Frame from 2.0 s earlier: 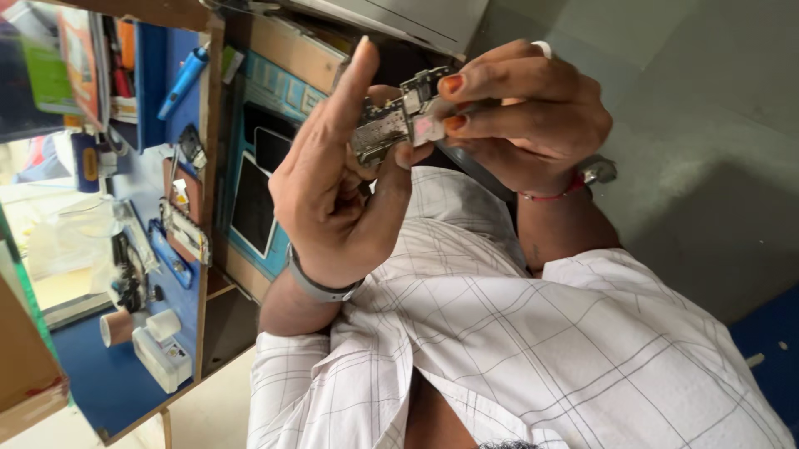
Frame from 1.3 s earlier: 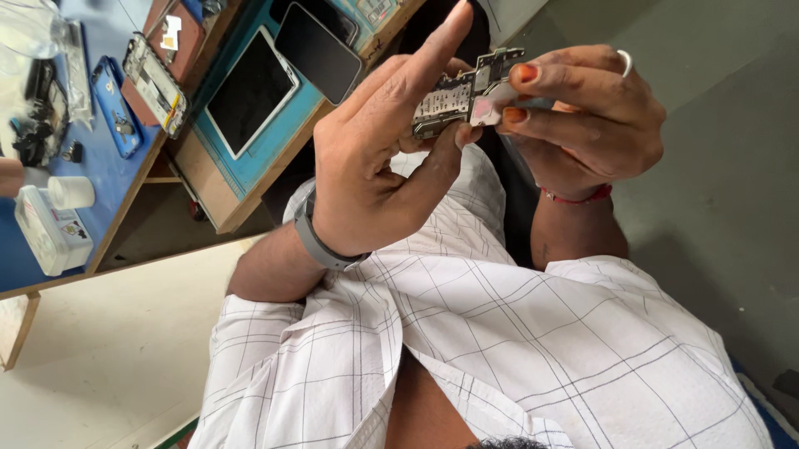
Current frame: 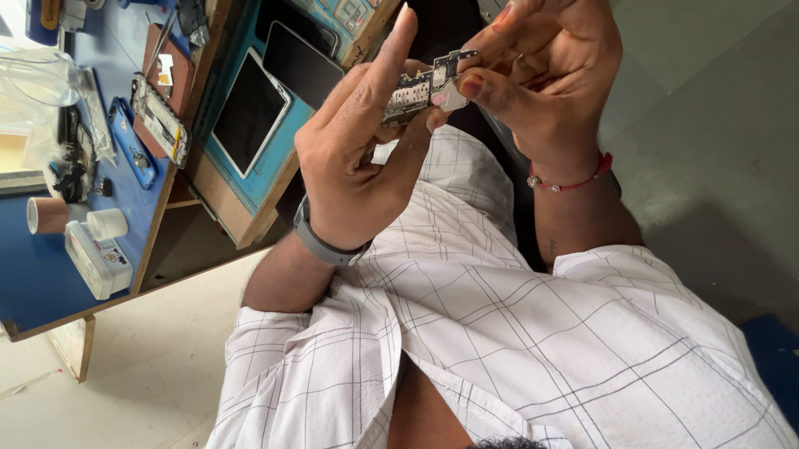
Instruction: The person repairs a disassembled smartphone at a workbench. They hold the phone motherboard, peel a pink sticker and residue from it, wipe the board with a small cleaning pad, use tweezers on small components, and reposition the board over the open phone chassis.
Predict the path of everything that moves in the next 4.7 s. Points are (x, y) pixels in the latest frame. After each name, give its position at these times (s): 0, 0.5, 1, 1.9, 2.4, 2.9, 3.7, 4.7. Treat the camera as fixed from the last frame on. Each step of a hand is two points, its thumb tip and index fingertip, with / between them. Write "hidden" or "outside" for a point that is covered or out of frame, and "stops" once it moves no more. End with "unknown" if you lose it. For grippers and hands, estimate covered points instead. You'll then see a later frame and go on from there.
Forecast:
phone motherboard: (424, 90) (418, 93) (389, 97) (401, 100) (420, 115) (410, 127) (410, 113) (301, 201)
metal shield cover with pink patch: (449, 97) (449, 108) (423, 100) (428, 100) (445, 119) (443, 140) (438, 120) (314, 202)
left hand: (433, 105)/(404, 22) (436, 101)/(413, 54) (399, 99)/(376, 68) (416, 130)/(383, 45) (423, 141)/(415, 73) (422, 126)/(390, 65) (431, 151)/(394, 60) (306, 226)/(254, 190)
right hand: (468, 69)/(509, 7) (469, 75)/(524, 45) (442, 105)/(464, 45) (441, 112)/(474, 34) (461, 94)/(494, 12) (449, 108)/(487, 44) (459, 88)/(486, 20) (334, 192)/(318, 146)

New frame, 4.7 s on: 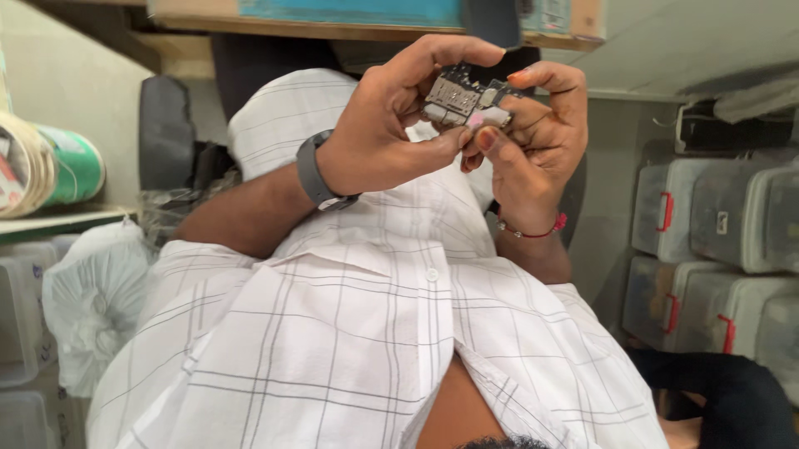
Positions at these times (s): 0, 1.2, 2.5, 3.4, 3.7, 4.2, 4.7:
phone motherboard: (469, 100) outside outside outside outside outside outside
metal shield cover with pink patch: (488, 117) outside outside outside outside outside outside
left hand: (470, 131)/(493, 50) (579, 3)/outside (667, 28)/outside outside outside outside outside
right hand: (496, 125)/(529, 79) (593, 109)/(655, 54) (679, 25)/outside outside outside outside outside

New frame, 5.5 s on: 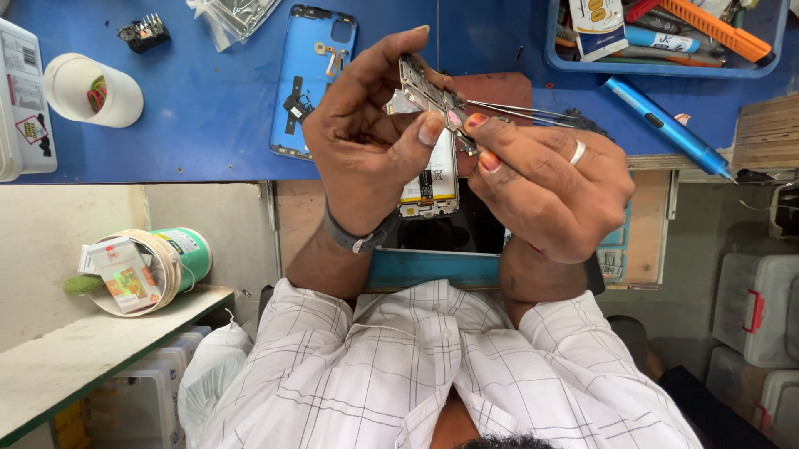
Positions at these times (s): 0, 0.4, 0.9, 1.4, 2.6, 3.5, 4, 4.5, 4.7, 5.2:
phone motherboard: (437, 102) (442, 111) (466, 135) (445, 137) (434, 164) (436, 135) (448, 132) (456, 131) (456, 129) (452, 106)
metal shield cover with pink patch: (461, 127) (473, 127) (562, 116) (546, 88) (513, 79) (534, 67) (557, 73) (561, 77) (560, 75) (579, 91)
left hand: (442, 113)/(411, 43) (453, 126)/(419, 52) (446, 173)/(439, 62) (423, 187)/(402, 81) (447, 223)/(399, 112) (426, 166)/(390, 63) (424, 159)/(405, 48) (429, 161)/(402, 56) (428, 162)/(399, 58) (431, 136)/(395, 38)
right hand: (452, 150)/(490, 160) (481, 144)/(512, 163) (598, 110)/(622, 124) (530, 148)/(569, 95) (491, 161)/(539, 84) (504, 167)/(561, 76) (505, 178)/(581, 88) (511, 173)/(587, 88) (510, 171)/(585, 89) (561, 144)/(606, 94)

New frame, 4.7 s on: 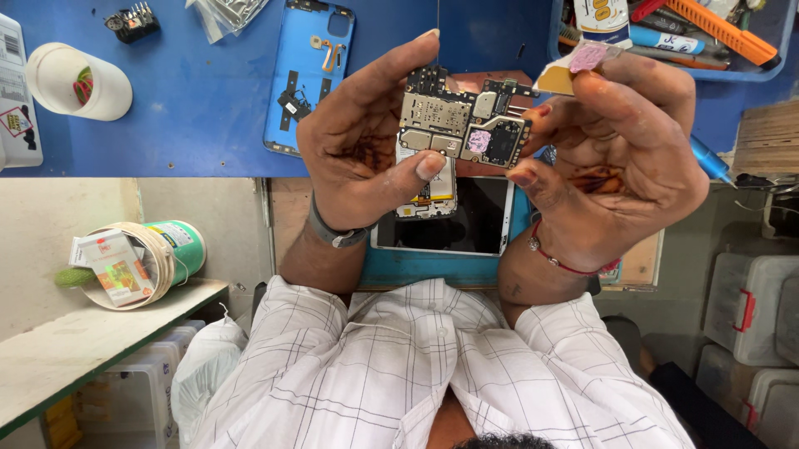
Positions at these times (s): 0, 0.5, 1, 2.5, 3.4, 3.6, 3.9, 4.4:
phone motherboard: (464, 120) (461, 97) (472, 93) (475, 81) (441, 71) (455, 86) (469, 100) (450, 89)
metal shield cover with pink patch: (572, 66) (592, 82) (615, 108) (503, 89) (472, 87) (487, 101) (497, 118) (483, 96)
left hand: (436, 153)/(408, 47) (439, 127)/(404, 26) (451, 127)/(416, 23) (466, 111)/(434, 11) (446, 96)/(405, 26) (461, 111)/(419, 43) (469, 129)/(431, 67) (454, 107)/(421, 58)
right hand: (519, 163)/(597, 80) (571, 136)/(618, 86) (618, 87)/(669, 101) (492, 110)/(508, 97) (480, 102)/(496, 90) (498, 102)/(543, 78) (519, 102)/(577, 93) (493, 95)/(560, 68)

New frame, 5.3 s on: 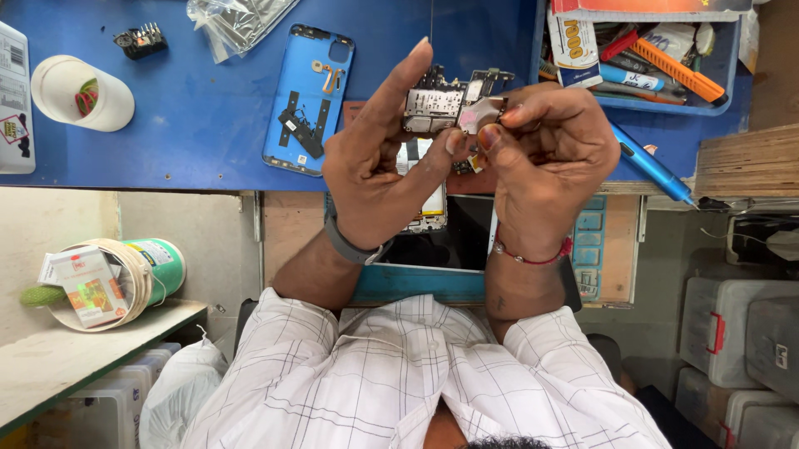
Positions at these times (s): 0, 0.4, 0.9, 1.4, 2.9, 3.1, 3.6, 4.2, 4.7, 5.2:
phone motherboard: (454, 106) (443, 117) (452, 133) (431, 101) (475, 135) (467, 146) (440, 150) (434, 144) (444, 127) (440, 134)
metal shield cover with pink patch: (481, 115) (467, 121) (477, 137) (458, 115) (498, 150) (488, 159) (463, 162) (459, 158) (469, 142) (467, 148)
left hand: (456, 136)/(413, 57) (445, 137)/(413, 81) (448, 153)/(424, 109) (427, 127)/(402, 60) (455, 155)/(449, 125) (449, 159)/(419, 77) (441, 153)/(390, 75) (439, 151)/(388, 82) (447, 157)/(412, 73) (436, 170)/(396, 80)
right hand: (493, 123)/(516, 117) (478, 142)/(496, 120) (473, 149)/(498, 143) (463, 141)/(489, 113) (519, 137)/(545, 99) (514, 143)/(532, 115) (484, 142)/(489, 119) (478, 137)/(488, 119) (495, 125)/(503, 100) (478, 151)/(504, 96)

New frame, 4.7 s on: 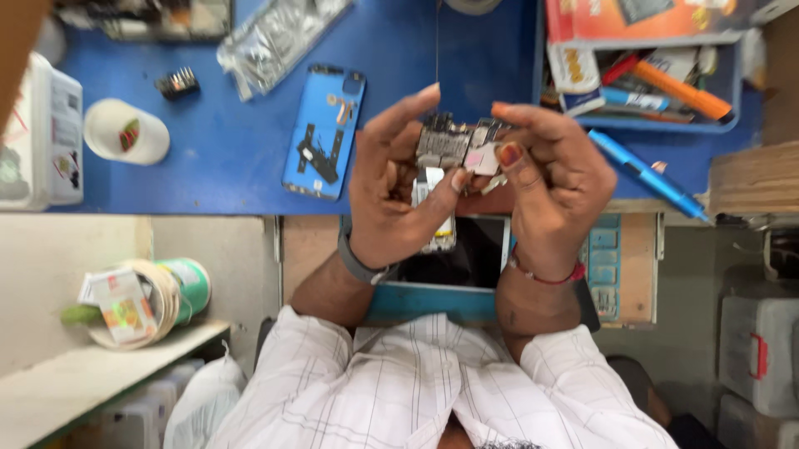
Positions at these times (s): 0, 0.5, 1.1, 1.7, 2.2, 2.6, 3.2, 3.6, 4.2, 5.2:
phone motherboard: (459, 146) (456, 152) (456, 151) (452, 156) (440, 145) (437, 141) (442, 138) (461, 140) (462, 148) (400, 137)
metal shield cover with pink patch: (483, 158) (481, 164) (482, 165) (476, 164) (464, 155) (460, 151) (466, 146) (486, 149) (486, 156) (423, 143)
left hand: (462, 173)/(429, 99) (453, 185)/(414, 106) (450, 184)/(415, 106) (447, 179)/(415, 127) (442, 166)/(413, 111) (440, 168)/(406, 98) (445, 164)/(409, 95) (426, 155)/(388, 93) (432, 162)/(395, 99) (371, 144)/(338, 90)
right hand: (507, 143)/(514, 119) (492, 166)/(514, 116) (487, 174)/(513, 126) (478, 167)/(500, 129) (476, 160)/(485, 115) (475, 143)/(480, 107) (472, 150)/(487, 97) (494, 154)/(515, 105) (500, 157)/(518, 106) (522, 189)/(526, 113)

